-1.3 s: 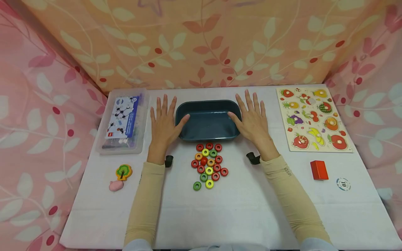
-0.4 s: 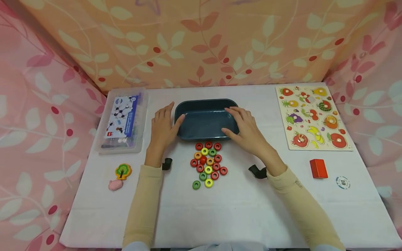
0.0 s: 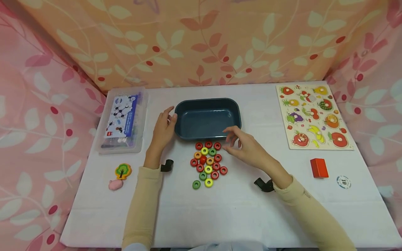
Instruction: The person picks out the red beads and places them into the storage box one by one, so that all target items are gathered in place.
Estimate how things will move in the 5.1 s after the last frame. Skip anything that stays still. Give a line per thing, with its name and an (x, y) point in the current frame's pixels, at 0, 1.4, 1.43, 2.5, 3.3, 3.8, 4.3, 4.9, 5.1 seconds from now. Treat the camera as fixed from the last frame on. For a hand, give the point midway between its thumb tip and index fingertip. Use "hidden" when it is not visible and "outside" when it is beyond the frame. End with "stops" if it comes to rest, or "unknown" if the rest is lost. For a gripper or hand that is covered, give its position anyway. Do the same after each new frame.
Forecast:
red ring bead: (224, 170) (216, 133) (216, 131) (188, 124) (184, 121) stops
red ring bead: (203, 160) (203, 160) (203, 160) (203, 160) (203, 160) (203, 160) (201, 161) (197, 148) (196, 136)
right hand: (223, 142) (213, 134) (213, 133) (191, 124) (195, 128) (198, 155) (199, 163) (195, 150) (195, 138)

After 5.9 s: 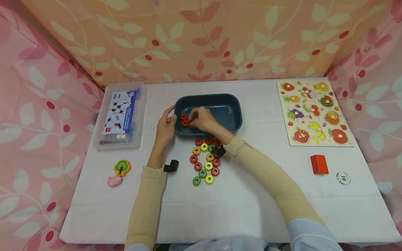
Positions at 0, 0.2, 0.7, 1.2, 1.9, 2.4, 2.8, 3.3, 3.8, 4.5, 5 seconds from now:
red ring bead: (193, 158) (193, 158) (193, 158) (193, 158) (192, 156) (189, 138) (194, 128) (188, 123) (185, 122) stops
right hand: (188, 122) (186, 119) (185, 135) (189, 158) (190, 158) (189, 141) (191, 128) (190, 125) (187, 124) (196, 167) (192, 167)

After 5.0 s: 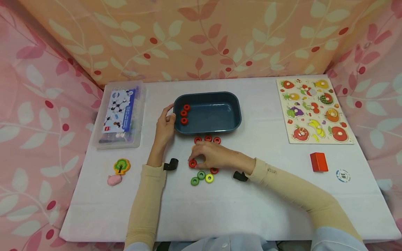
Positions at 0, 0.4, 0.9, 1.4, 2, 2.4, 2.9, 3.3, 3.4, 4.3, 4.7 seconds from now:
red ring bead: (193, 163) (190, 139) (194, 125) (188, 116) stops
red ring bead: (217, 152) (217, 152) (217, 152) (217, 152) (217, 152) (217, 152) (217, 152) (205, 134) (204, 129) (190, 118) (190, 118)
right hand: (191, 166) (189, 141) (192, 125) (191, 119) (199, 135) (217, 153) (217, 155) (205, 136) (203, 132) (195, 115) (196, 114)

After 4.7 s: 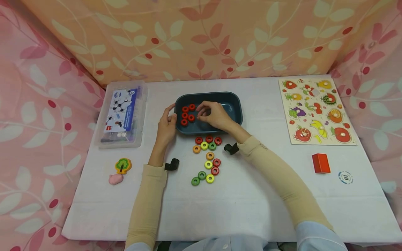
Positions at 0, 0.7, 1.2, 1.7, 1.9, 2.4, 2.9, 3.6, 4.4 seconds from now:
red ring bead: (218, 141) (218, 141) (218, 141) (224, 145) (220, 150) (210, 123) (204, 119) (192, 113) (192, 113)
right hand: (197, 114) (214, 135) (218, 147) (222, 148) (219, 151) (208, 125) (200, 120) (198, 115) (207, 145)

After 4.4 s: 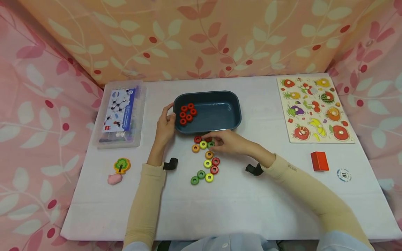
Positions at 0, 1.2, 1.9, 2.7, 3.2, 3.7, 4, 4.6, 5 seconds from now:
red ring bead: (208, 139) (210, 133) (199, 119) (192, 116) stops
red ring bead: (197, 139) (197, 139) (197, 139) (197, 139) (197, 140) (200, 146) (197, 145) (204, 118) (201, 118)
right hand: (205, 144) (207, 136) (196, 118) (192, 132) (195, 144) (198, 148) (197, 147) (202, 119) (201, 118)

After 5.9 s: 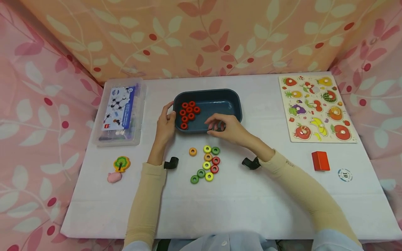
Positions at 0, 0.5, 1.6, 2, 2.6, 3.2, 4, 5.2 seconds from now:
red ring bead: (216, 160) (216, 160) (221, 164) (210, 132) (202, 118) (196, 114) stops
red ring bead: (214, 169) (214, 169) (214, 169) (214, 169) (214, 169) (214, 169) (214, 169) (208, 120)
right hand: (206, 129) (215, 159) (218, 167) (207, 135) (199, 117) (201, 110) (208, 163) (206, 121)

